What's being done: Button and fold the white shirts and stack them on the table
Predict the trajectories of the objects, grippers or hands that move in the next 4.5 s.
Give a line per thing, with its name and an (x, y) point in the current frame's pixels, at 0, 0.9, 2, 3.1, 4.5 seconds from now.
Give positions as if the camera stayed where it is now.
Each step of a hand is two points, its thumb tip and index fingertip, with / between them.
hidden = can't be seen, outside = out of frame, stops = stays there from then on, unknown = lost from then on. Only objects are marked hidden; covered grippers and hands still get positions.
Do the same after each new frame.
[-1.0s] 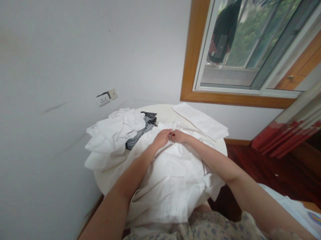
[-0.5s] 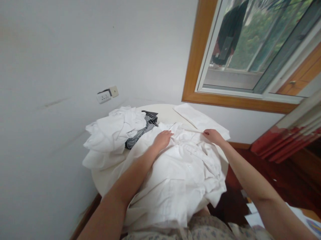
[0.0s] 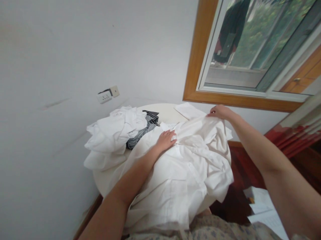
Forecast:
white button-up shirt: (175, 171) (175, 171) (178, 181) (180, 190) (177, 183)
left hand: (176, 140)/(176, 135) (178, 142)/(178, 133) (180, 148)/(182, 140) (173, 147)/(170, 139) (160, 138)/(157, 138)
right hand: (207, 116)/(210, 116) (183, 123)/(183, 123) (195, 165)/(187, 155) (187, 155)/(185, 146) (187, 153)/(184, 146)

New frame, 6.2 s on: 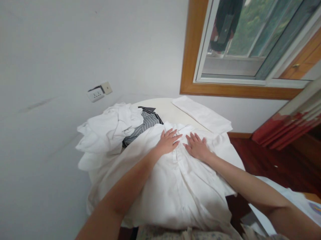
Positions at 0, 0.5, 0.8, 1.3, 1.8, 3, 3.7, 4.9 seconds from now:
white button-up shirt: (176, 175) (174, 170) (174, 169) (173, 168) (173, 166) (174, 167) (174, 168) (172, 162)
left hand: (178, 141)/(181, 135) (174, 137)/(173, 130) (173, 137)/(174, 131) (172, 136)/(173, 129) (153, 125)/(151, 125) (166, 125)/(165, 124) (163, 129)/(166, 126) (168, 128)/(167, 127)
right hand: (184, 144)/(186, 136) (178, 138)/(178, 130) (182, 134)/(180, 130) (179, 120)/(181, 119) (181, 116)/(180, 115) (172, 124)/(171, 123) (172, 126)/(169, 125) (171, 127)/(172, 130)

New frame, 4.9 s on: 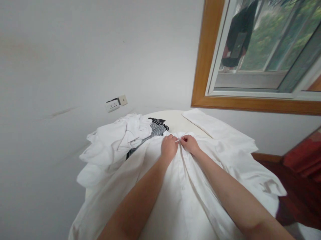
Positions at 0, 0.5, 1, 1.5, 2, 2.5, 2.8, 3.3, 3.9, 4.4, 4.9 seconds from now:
right hand: (181, 141)/(182, 145) (182, 139)/(181, 141) (181, 139)/(181, 142) (180, 137)/(179, 137) (180, 138)/(179, 139) stops

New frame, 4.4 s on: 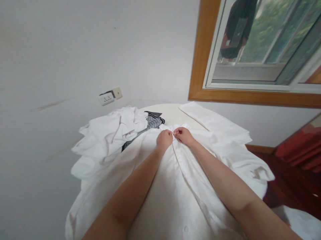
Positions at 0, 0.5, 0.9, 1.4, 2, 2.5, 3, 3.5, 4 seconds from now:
white button-up shirt: (177, 179) (177, 178) (176, 179) (176, 179) (176, 179) (176, 179) (176, 179) (176, 179) (179, 171)
left hand: (170, 133)/(171, 134) (169, 132)/(171, 133) (169, 132)/(172, 134) (170, 132)/(171, 134) (170, 132)/(171, 135) (171, 134)/(171, 133) (164, 130)/(164, 125) (163, 130)/(157, 128) (164, 120)/(163, 118)
right hand: (174, 134)/(174, 133) (173, 133)/(174, 133) (172, 133)/(174, 132) (172, 132)/(174, 133) (173, 134)/(174, 132) (174, 133)/(174, 133) (184, 126)/(181, 124) (187, 127)/(189, 127) (188, 114)/(187, 112)

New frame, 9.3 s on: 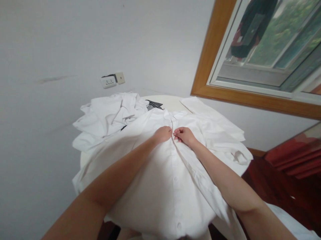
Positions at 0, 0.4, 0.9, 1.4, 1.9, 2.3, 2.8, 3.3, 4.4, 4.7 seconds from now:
left hand: (170, 131)/(171, 135) (173, 131)/(171, 135) (171, 130)/(171, 135) (171, 131)/(171, 134) (172, 131)/(172, 134) (172, 131)/(172, 126) (171, 124)/(170, 121) (169, 131)/(170, 126) (164, 129)/(169, 130) (168, 134)/(172, 134)
right hand: (173, 134)/(174, 134) (175, 133)/(174, 134) (175, 133)/(175, 135) (174, 130)/(174, 133) (174, 129)/(175, 136) (178, 132)/(178, 130) (176, 127)/(175, 124) (175, 124)/(175, 121) (176, 136)/(176, 137) (177, 137)/(176, 139)

